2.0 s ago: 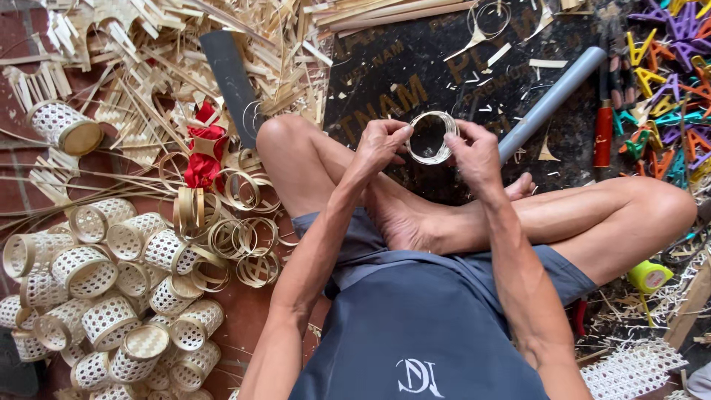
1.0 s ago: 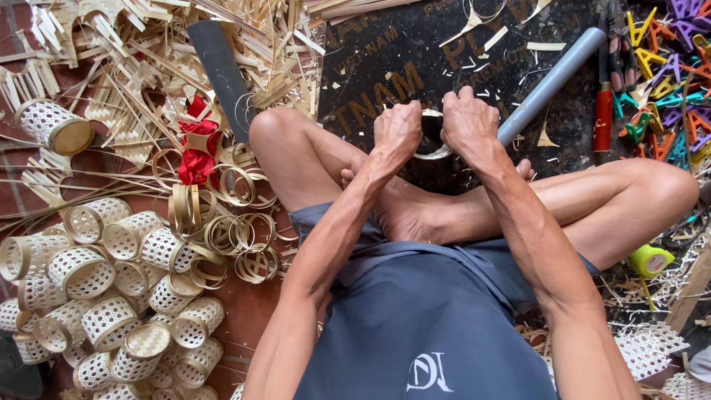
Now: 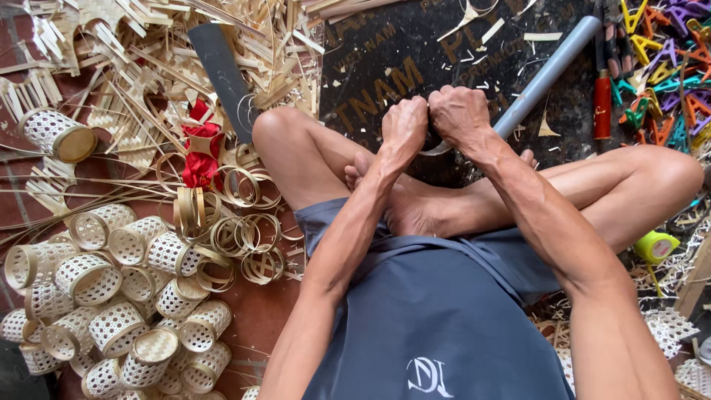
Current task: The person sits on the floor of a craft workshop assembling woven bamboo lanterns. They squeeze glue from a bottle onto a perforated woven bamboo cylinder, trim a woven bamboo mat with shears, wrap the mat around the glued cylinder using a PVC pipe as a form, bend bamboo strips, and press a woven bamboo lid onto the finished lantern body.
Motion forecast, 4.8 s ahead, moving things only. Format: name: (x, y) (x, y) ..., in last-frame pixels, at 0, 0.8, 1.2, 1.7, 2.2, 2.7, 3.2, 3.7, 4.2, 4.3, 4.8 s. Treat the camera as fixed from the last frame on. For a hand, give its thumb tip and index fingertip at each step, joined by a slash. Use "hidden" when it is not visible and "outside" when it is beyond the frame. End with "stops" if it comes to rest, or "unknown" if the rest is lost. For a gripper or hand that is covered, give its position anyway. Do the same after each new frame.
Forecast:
left hand: (419, 109)/(419, 113) (421, 105)/(420, 110) (410, 127)/(397, 113) (406, 139)/(400, 140) (411, 105)/(410, 115) (413, 115)/(412, 120) (412, 146)/(399, 129) (414, 147)/(403, 137) (414, 149)/(401, 138) (401, 146)/(389, 135) (358, 138)/(354, 134)
right hand: (434, 101)/(438, 105) (438, 97)/(440, 99) (453, 125)/(457, 119) (443, 139)/(450, 135) (442, 118)/(441, 102) (433, 111)/(445, 115) (454, 140)/(460, 135) (446, 145)/(451, 147) (464, 138)/(465, 140) (483, 125)/(481, 128) outside

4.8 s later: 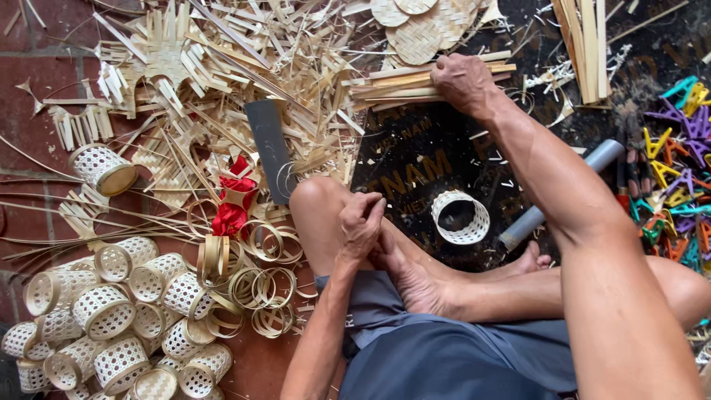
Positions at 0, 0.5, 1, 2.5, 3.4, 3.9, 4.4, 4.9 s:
grey PVC pipe: (561, 194) (571, 187) (534, 207) (456, 165) (499, 231) (581, 214) (528, 256) (502, 232)
yellowish bamboo strip: (444, 80) (697, 133) outside (594, 177) (538, 285) (494, 285) (486, 282) (496, 272)
left hand: (383, 200)/(380, 196) (557, 210)/(538, 184) (519, 217)/(515, 212) (430, 190)/(454, 170) (444, 252)/(488, 255) (479, 249)/(484, 217) (456, 271)/(502, 282) (486, 250)/(506, 211)
right hand: (436, 67)/(441, 73) (658, 135)/(662, 134) (662, 150)/(654, 150) (528, 177)/(530, 168) outside/(673, 286) (486, 302)/(479, 279) (585, 285)/(555, 269) (503, 239)/(516, 233)

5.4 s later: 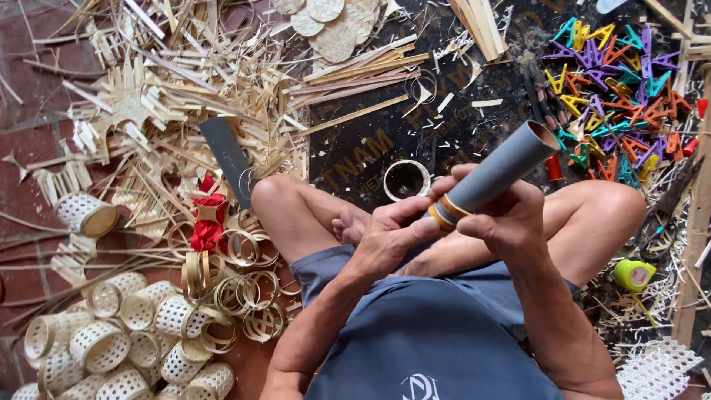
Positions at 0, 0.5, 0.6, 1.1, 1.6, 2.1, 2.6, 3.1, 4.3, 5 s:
grey PVC pipe: (475, 189) (452, 199) (457, 192) (467, 183) (474, 163) stops
yellowish bamboo strip: (447, 212) (439, 219) (446, 211) (521, 180) (452, 185) (380, 165) (372, 164) (387, 178) (345, 202) (344, 196)
dark metal shears: hidden hidden hidden hidden hidden (562, 91) (493, 151) (421, 196) (412, 210) (403, 208)
left hand: (434, 223)/(443, 206) (424, 215)/(447, 218) (430, 207)/(449, 208) (468, 182)/(463, 176) (432, 165)/(444, 162) (372, 174)/(379, 168) (366, 173)/(373, 164) (380, 188)/(384, 178) (381, 204)/(379, 197) (369, 202)/(365, 194)
right hand: (465, 226)/(458, 176) (445, 207)/(439, 171) (457, 201)/(449, 163) (508, 194)/(508, 191) (512, 134)/(512, 131) (543, 89)/(548, 86) (500, 164)/(493, 162) (422, 216)/(428, 205) (406, 227)/(426, 229) (398, 229)/(410, 227)

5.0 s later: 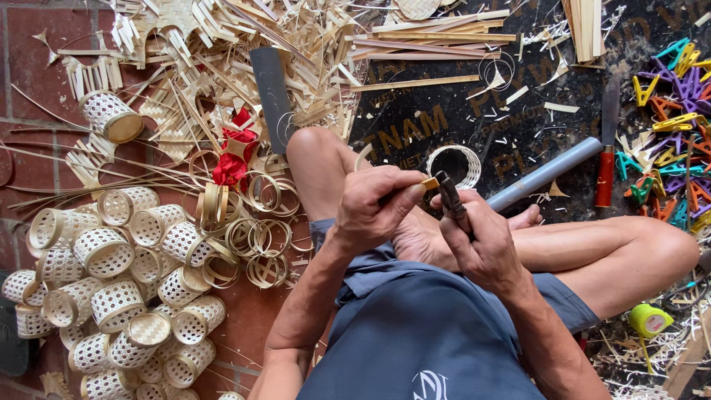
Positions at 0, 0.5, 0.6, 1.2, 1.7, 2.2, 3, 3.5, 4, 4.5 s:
yellowish bamboo strip: (400, 176) (398, 180) (400, 182) (404, 183) (425, 166) (376, 162) (396, 175) (401, 179) (449, 193) (445, 192)
dark metal shears: (453, 203) (450, 215) (453, 220) (455, 220) (493, 193) (444, 224) (478, 200) (474, 210) (475, 218) (468, 219)
left hand: (425, 189)/(423, 179) (431, 201)/(426, 195) (428, 203)/(427, 196) (430, 203)/(422, 202) (335, 131)/(344, 136) (275, 88)/(301, 78) (443, 188)/(441, 178) (449, 202)/(444, 191) (446, 205)/(444, 194) (442, 205)/(439, 195)
right hand: (443, 223)/(455, 225) (443, 234)/(440, 244) (448, 236)/(439, 245) (457, 233)/(443, 241) (481, 197)/(472, 194) (457, 246)/(444, 244) (461, 213)/(488, 212) (464, 231)/(478, 235) (457, 227)/(471, 228) (451, 235)/(450, 235)

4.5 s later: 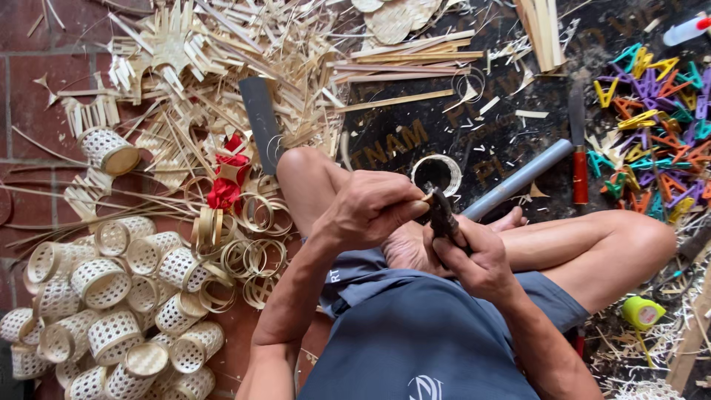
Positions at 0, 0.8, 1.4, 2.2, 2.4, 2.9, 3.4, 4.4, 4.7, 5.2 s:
yellowish bamboo strip: (424, 198) (434, 178) (428, 181) (431, 176) (443, 181) (466, 218) (471, 227) (481, 251) (479, 250) (489, 260)
dark metal shears: (444, 219) (453, 211) (451, 206) (521, 112) stops
red-handled knife: (579, 148) (579, 148) (579, 148) (568, 150) (590, 104) (501, 251) (503, 261) (509, 296) hidden hidden
left hand: (422, 210)/(419, 200) (427, 192)/(421, 187) (427, 194)/(417, 192) (420, 183)/(430, 160) (429, 187)/(441, 165) (447, 224)/(469, 202) (454, 233)/(478, 213) (470, 235)/(477, 206) (469, 225)/(472, 202) (462, 199)/(472, 179)
right hand: (436, 240)/(436, 240) (442, 222)/(458, 222) (438, 229)/(439, 228) (557, 122)/(576, 124) (586, 105)/(595, 102) (533, 272)/(494, 219) (537, 286)/(501, 238) (519, 309)/(487, 245) (494, 294)/(483, 236) (487, 262)/(468, 228)

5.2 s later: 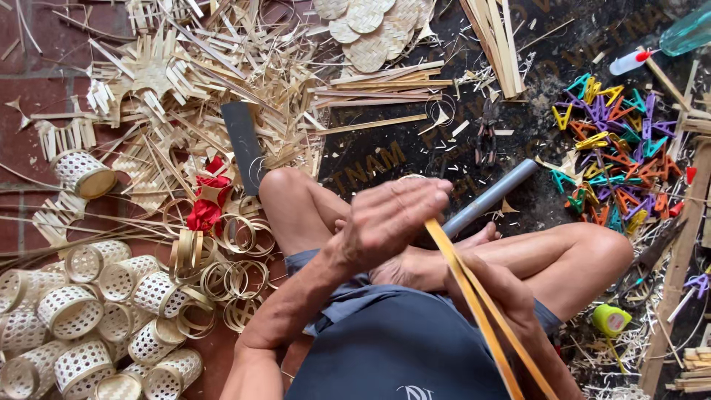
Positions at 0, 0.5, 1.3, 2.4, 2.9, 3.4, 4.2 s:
yellowish bamboo strip: (461, 272) (461, 286) (436, 173) (452, 260) (451, 272) (441, 262) (454, 300)
red-handled knife: hidden hidden (491, 207) (474, 286) (471, 301) (459, 320) hidden
left hand: (435, 216)/(443, 197) (456, 204)/(459, 187) (397, 168)/(396, 164) (441, 265)/(454, 250) (442, 270)/(453, 250) (434, 250)/(439, 228) (427, 219)/(427, 201)
right hand: (461, 275)/(443, 243) (444, 218)/(442, 192) (484, 186)/(481, 183) (499, 305)/(463, 263) (493, 326)/(473, 282) (462, 300)/(447, 254) (442, 261)/(432, 215)

